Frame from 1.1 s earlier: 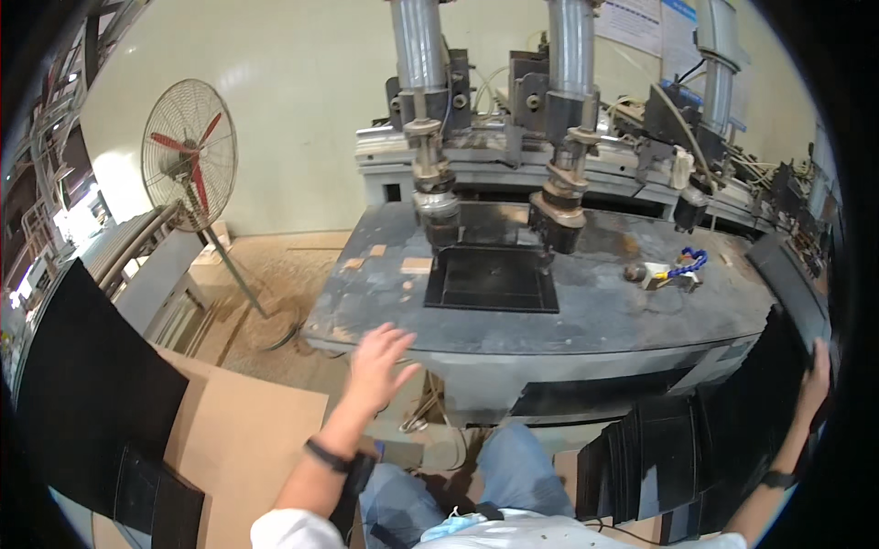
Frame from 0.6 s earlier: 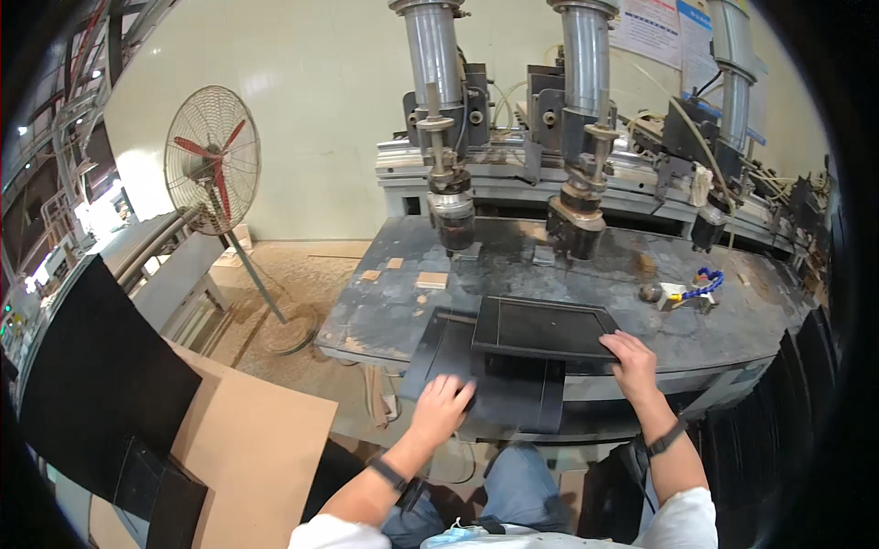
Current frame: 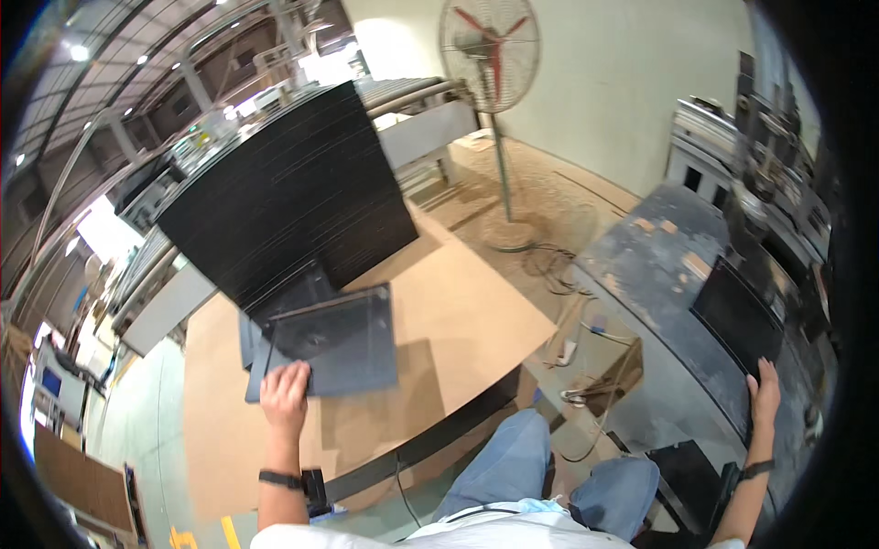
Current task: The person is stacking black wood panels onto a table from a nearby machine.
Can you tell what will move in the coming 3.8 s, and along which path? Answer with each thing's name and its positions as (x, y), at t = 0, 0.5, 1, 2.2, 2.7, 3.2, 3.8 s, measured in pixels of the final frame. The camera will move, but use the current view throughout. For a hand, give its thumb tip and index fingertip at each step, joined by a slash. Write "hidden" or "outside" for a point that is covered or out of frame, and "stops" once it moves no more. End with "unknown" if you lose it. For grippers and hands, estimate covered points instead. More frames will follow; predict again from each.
black wood panel: (327, 346) (282, 316) (298, 299) (298, 299) hidden hidden hidden
black wood panel: (738, 316) (736, 325) (736, 325) (329, 356) (285, 299) (293, 301) (308, 304)
black wood panel: hidden hidden hidden (737, 313) (737, 325) (737, 325) (683, 387)
left hand: (305, 381)/(308, 365) (287, 352)/(268, 327) (623, 353)/(640, 322) (301, 395)/(302, 379) (279, 349)/(263, 318) (544, 316)/(546, 290) (645, 411)/(671, 395)

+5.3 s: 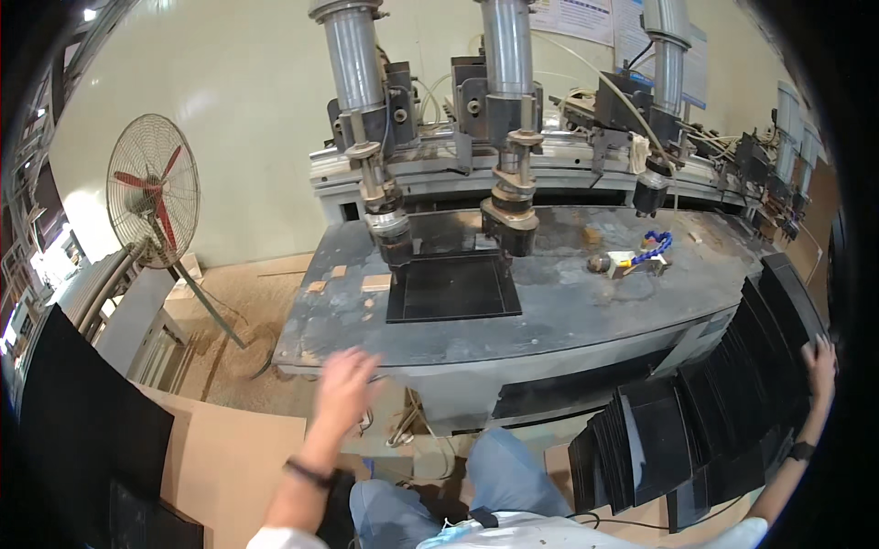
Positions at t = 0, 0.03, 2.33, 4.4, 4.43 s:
black wood panel: (794, 307) (794, 306) (119, 526) stops
black wood panel: hidden hidden (771, 304) (447, 284) (446, 285)
black wood panel: hidden hidden hidden (733, 298) (714, 303)
left hand: (374, 388)/(367, 360) (411, 372)/(405, 342) (424, 346)/(417, 320) (438, 340)/(426, 309) (457, 331)/(440, 301)
right hand: (814, 353)/(823, 332) (814, 353)/(823, 332) (799, 380)/(803, 350) (762, 357)/(758, 338) (762, 357)/(758, 338)

